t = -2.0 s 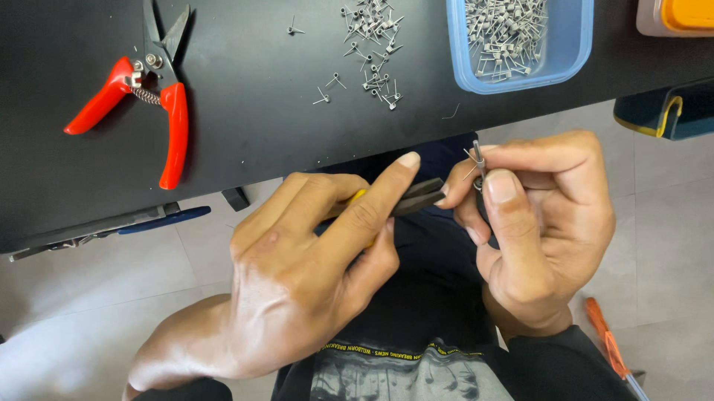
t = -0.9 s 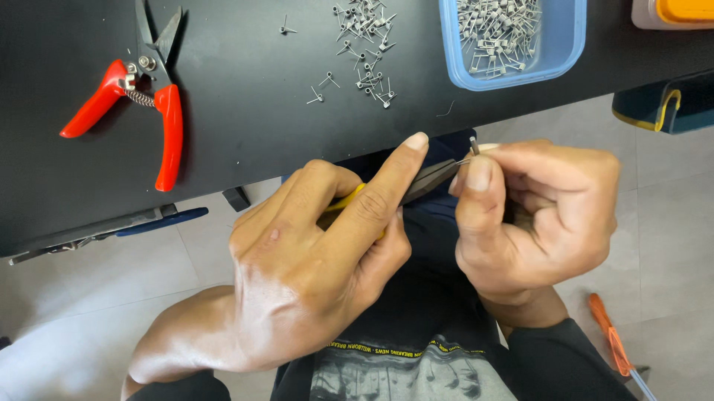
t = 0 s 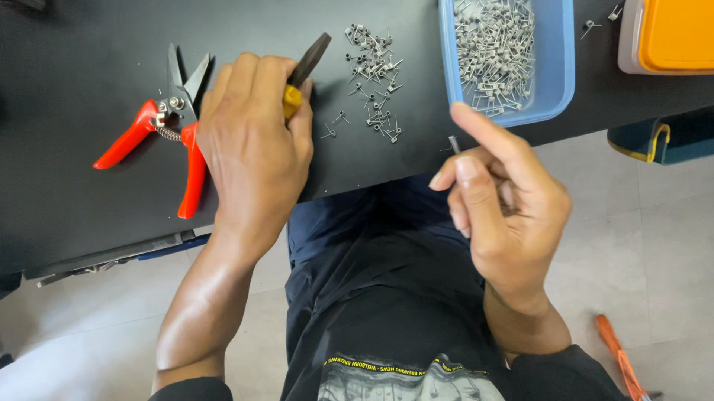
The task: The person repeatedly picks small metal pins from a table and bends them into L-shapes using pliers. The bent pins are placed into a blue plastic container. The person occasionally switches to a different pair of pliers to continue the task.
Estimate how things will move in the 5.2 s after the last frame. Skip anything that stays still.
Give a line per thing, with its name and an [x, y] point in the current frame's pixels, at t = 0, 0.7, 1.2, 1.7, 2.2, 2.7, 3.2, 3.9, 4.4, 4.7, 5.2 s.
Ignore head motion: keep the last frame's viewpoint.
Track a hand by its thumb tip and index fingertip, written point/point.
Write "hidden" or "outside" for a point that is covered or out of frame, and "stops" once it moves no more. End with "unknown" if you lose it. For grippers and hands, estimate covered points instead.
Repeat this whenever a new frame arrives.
yellow-handled flat pliers: [296, 87] [370, 187] [393, 222] [381, 238] [408, 221] [416, 233] [414, 212] [307, 150] [316, 177] [336, 196] [378, 207]
small black-handled screwdriver: [456, 149] [477, 194] [490, 218] [472, 230] [479, 213] [486, 224] [482, 171] [514, 128] [386, 174] [401, 183] [479, 218]
small metal spring pin: [348, 103] [431, 156] [451, 178] [457, 206] [475, 188] [480, 201] [478, 179] hidden hidden hidden hidden
small metal spring pin: [331, 133] [331, 133] [331, 133] [331, 133] [331, 133] [331, 133] [331, 133] [357, 150] [376, 164] [398, 184] [425, 163]
left hand: [303, 86]/[292, 84] [392, 187]/[385, 135] [392, 216]/[415, 173] [390, 230]/[418, 190] [396, 212]/[426, 179] [410, 220]/[438, 189] [387, 197]/[428, 166] [319, 144]/[317, 128] [363, 172]/[363, 171] [383, 194]/[385, 192] [381, 202]/[398, 157]
right hand: [464, 158]/[462, 110] [437, 162]/[442, 150] [461, 188]/[468, 168] [469, 204]/[464, 210] [495, 200]/[490, 187] [491, 197]/[487, 205] [490, 178]/[500, 177] [522, 136]/[536, 85] [400, 178]/[381, 170] [411, 193]/[394, 168] [438, 177]/[441, 167]

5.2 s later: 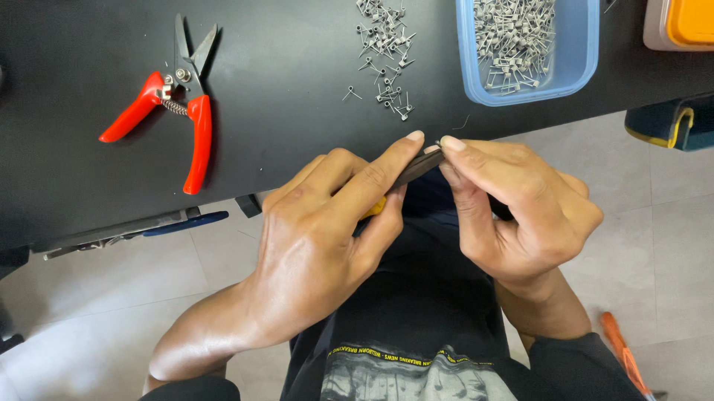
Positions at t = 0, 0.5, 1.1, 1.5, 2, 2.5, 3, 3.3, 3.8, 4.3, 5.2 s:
yellow-handled flat pliers: [388, 192] [395, 211] [388, 207] [414, 206] [404, 215] [406, 203] [334, 110] [346, 114] [365, 111] [349, 137] [425, 273]
small black-handled screwdriver: [494, 204] [498, 202] [477, 194] [475, 198] [490, 203] [476, 157] [539, 108] [434, 134] [430, 131] [416, 152] [458, 210]
small metal spring pin: [440, 146] [459, 163] [470, 165] [472, 175] [483, 179] [475, 165] hidden hidden hidden hidden hidden
small metal spring pin: [350, 89] [350, 89] [350, 89] [350, 89] [350, 89] [350, 89] hidden hidden hidden [409, 140] [445, 145]
left hand: [391, 186]/[411, 139] [400, 202]/[417, 162] [391, 199]/[411, 159] [401, 193]/[434, 160] [391, 201]/[428, 175] [388, 191]/[423, 153] [348, 102]/[350, 84] [360, 101]/[358, 106] [370, 107]/[365, 104] [396, 141]/[395, 138] [443, 212]/[441, 207]
right hand: [453, 160]/[456, 150] [471, 170]/[474, 151] [494, 181]/[474, 166] [490, 184]/[483, 174] [492, 165]/[475, 186] [487, 166]/[496, 164] [549, 113]/[564, 62] [446, 143]/[432, 102] [440, 138]/[422, 108] [431, 160]/[418, 151] [468, 206]/[431, 192]

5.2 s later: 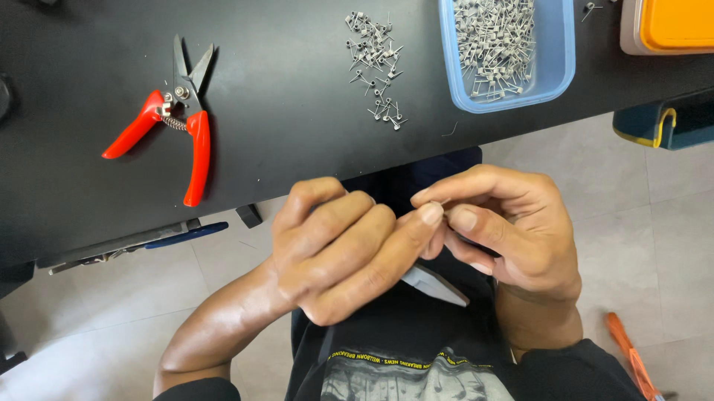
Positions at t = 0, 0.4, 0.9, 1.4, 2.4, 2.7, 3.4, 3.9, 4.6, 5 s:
yellow-handled flat pliers: [415, 276] [371, 195] [391, 200] [390, 217] [415, 213] [403, 219] [396, 204] [370, 133] [318, 134] [383, 194]
small black-handled screwdriver: [447, 215] [451, 158] [501, 199] [474, 207] [477, 209] [491, 203] [492, 159] [489, 124] [403, 147] [407, 153]
small metal spring pin: [433, 152] [448, 154] [453, 158] [464, 183] [472, 183] [487, 181] [493, 167] hidden hidden hidden
left hand: [430, 217]/[429, 213] [407, 196]/[406, 161] [397, 197]/[413, 151] [393, 205]/[416, 173] [401, 199]/[433, 172] [388, 207]/[423, 180] [381, 195]/[412, 163] [368, 138]/[388, 98] [336, 118]/[333, 118] [393, 154]/[382, 138]
right hand: [457, 210]/[422, 197] [459, 161]/[447, 149] [464, 167]/[470, 148] [479, 183]/[471, 181] [485, 186]/[485, 181] [493, 171]/[478, 190] [508, 167]/[507, 171] [498, 135]/[488, 100] [416, 158]/[397, 133] [419, 159]/[395, 130]

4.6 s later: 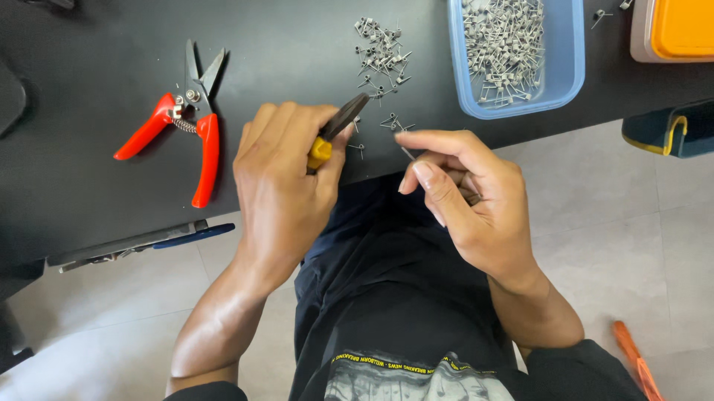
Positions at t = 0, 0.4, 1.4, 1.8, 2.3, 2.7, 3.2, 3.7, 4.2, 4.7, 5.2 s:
yellow-handled flat pliers: [325, 141] [389, 203] [399, 193] [417, 204] [405, 214] [404, 208] [424, 216] [416, 204] [380, 196] [352, 167] [424, 233]
small black-handled screwdriver: [409, 155] [413, 161] [511, 200] [509, 208] [489, 211] [489, 192] [489, 211] [486, 200] [500, 152] [429, 160] [442, 191]
small metal spring pin: hidden hidden [465, 155] [472, 166] [475, 188] [487, 168] [486, 187] [482, 175] [498, 166] hidden hidden
left hand: [343, 126]/[341, 126] [399, 164]/[389, 148] [394, 195]/[419, 147] [412, 204]/[436, 155] [408, 203]/[439, 170] [399, 204]/[426, 170] [415, 207]/[446, 172] [395, 193]/[432, 159] [374, 189]/[396, 146] [378, 152]/[370, 152] [435, 196]/[427, 176]
right hand: [422, 166]/[404, 141] [426, 167]/[402, 138] [469, 161]/[475, 146] [480, 176]/[489, 157] [487, 186]/[484, 189] [504, 177]/[501, 166] [500, 189]/[495, 186] [496, 165]/[492, 173] [516, 160]/[520, 165] [438, 168]/[425, 133] [454, 190]/[422, 158]

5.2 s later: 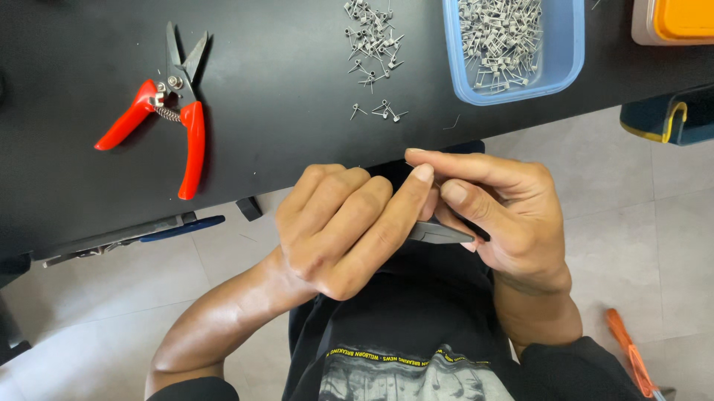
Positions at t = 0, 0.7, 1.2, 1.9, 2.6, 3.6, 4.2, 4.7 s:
yellow-handled flat pliers: [419, 232] [347, 125] [364, 187] [387, 188] [407, 214] [431, 201] [423, 212] [425, 208]
small black-handled screwdriver: [438, 187] [432, 143] [423, 161] [503, 185] [475, 171] [493, 199] [500, 199] [506, 158]
small metal spring pin: [356, 107] hidden hidden [461, 146] [474, 174] [491, 173] [495, 176] [503, 167]
left hand: [431, 194]/[422, 172] [352, 118]/[348, 116] [404, 158]/[395, 149] [402, 187]/[414, 137] [404, 205]/[429, 170] [412, 187]/[452, 155] [410, 193]/[446, 165] [410, 199]/[441, 154]
right hand: [451, 186]/[418, 152] [442, 149]/[427, 133] [436, 168]/[414, 135] [467, 147]/[478, 140] [483, 181]/[492, 165] [509, 180]/[509, 177] [504, 165]/[489, 180] [517, 166]/[528, 166]

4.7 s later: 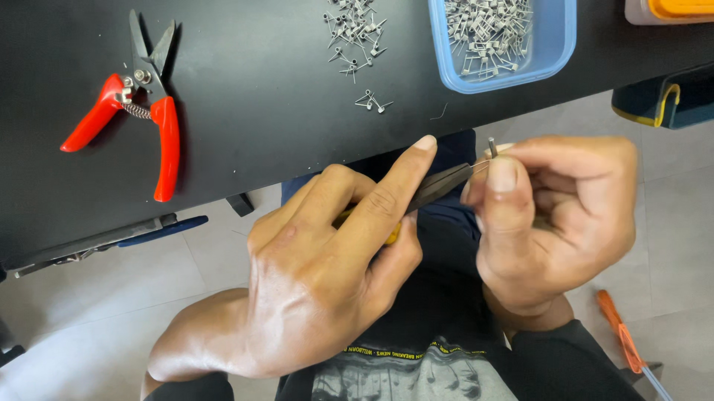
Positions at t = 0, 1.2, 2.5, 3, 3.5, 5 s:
yellow-handled flat pliers: [408, 205] [427, 196] [341, 173] [380, 190] [373, 217] [402, 204]
small black-handled screwdriver: [493, 149] [491, 184] [400, 152] [483, 186] [467, 206] [471, 155]
small metal spring pin: hidden hidden [407, 156] [436, 146] [453, 182] [468, 166]
left hand: [394, 195]/[424, 147] [402, 177]/[445, 147] [397, 163]/[384, 148] [377, 186]/[397, 137] [378, 200]/[405, 165] [388, 190]/[416, 155]
right hand: [504, 158]/[517, 156] [501, 182]/[506, 170] [415, 163]/[403, 142] [448, 155]/[454, 137] [465, 179]/[457, 184] [481, 164]/[488, 159]

